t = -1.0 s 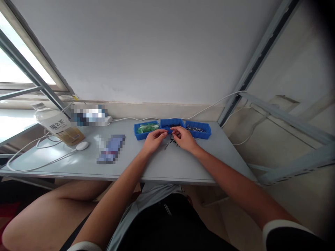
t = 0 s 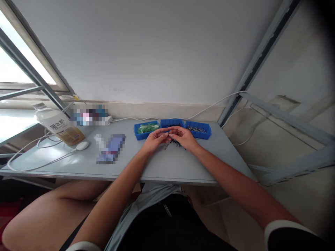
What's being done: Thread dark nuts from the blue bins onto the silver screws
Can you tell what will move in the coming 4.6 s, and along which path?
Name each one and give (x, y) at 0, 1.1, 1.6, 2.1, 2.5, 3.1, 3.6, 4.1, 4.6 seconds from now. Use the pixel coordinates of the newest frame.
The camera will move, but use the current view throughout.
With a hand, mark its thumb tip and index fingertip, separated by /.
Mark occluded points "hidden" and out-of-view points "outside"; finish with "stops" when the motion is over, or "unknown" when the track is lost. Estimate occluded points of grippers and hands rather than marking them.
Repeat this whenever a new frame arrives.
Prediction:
right hand: (170, 135)/(168, 130) (169, 137)/(168, 129) (169, 138)/(168, 143) (170, 138)/(167, 141) (168, 140)/(168, 146) (169, 139)/(169, 146) (170, 139)/(169, 146) (171, 138)/(167, 141) (169, 139)/(169, 144)

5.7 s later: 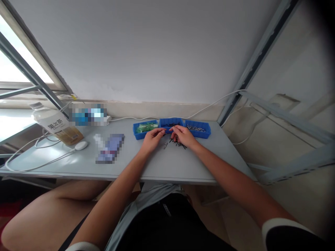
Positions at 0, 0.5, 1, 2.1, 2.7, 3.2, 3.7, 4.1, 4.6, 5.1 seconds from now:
left hand: (165, 131)/(167, 130) (162, 129)/(163, 129) (162, 130)/(164, 129) (163, 130)/(164, 131) (163, 131)/(165, 131) (168, 135)/(168, 131) (168, 136)/(170, 133) (166, 133)/(166, 131) (164, 134)/(161, 126) (168, 138)/(165, 131)
right hand: (172, 127)/(169, 131) (167, 142)/(164, 137) (161, 151)/(158, 139) (172, 139)/(170, 140) (173, 139)/(170, 139) (171, 134)/(169, 129) (170, 135)/(169, 134) (169, 136)/(167, 135) (169, 135)/(168, 136) (169, 136)/(166, 133)

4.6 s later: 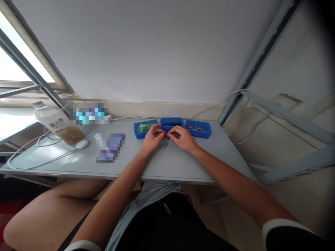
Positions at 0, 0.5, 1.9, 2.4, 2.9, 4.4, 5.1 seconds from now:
left hand: (165, 134)/(162, 126) (168, 137)/(166, 131) (169, 135)/(168, 133) (170, 137)/(170, 134) (169, 136)/(169, 134) stops

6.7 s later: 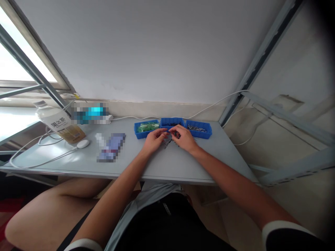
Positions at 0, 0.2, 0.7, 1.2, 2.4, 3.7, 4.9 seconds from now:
right hand: (174, 134)/(169, 132) (172, 135)/(168, 133) (172, 135)/(167, 134) (172, 136)/(168, 134) (170, 137)/(169, 142) stops

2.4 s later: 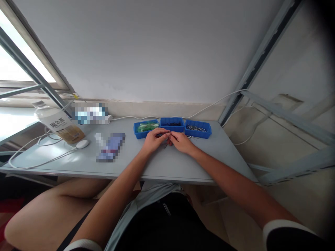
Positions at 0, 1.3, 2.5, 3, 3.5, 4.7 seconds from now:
right hand: (169, 137)/(169, 142) (168, 135)/(168, 143) (168, 137)/(167, 143) (171, 136)/(167, 138) (169, 137)/(168, 144) (173, 141)/(173, 134)

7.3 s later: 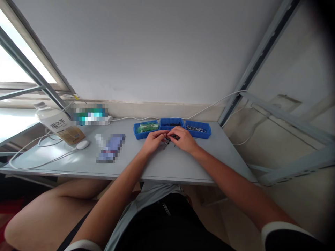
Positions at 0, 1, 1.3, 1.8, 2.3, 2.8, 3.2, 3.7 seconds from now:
right hand: (171, 137)/(168, 137) (171, 136)/(168, 136) (169, 136)/(167, 137) (169, 136)/(167, 141) (169, 138)/(167, 140) (168, 139)/(168, 144) (170, 137)/(168, 141) (170, 138)/(167, 140)

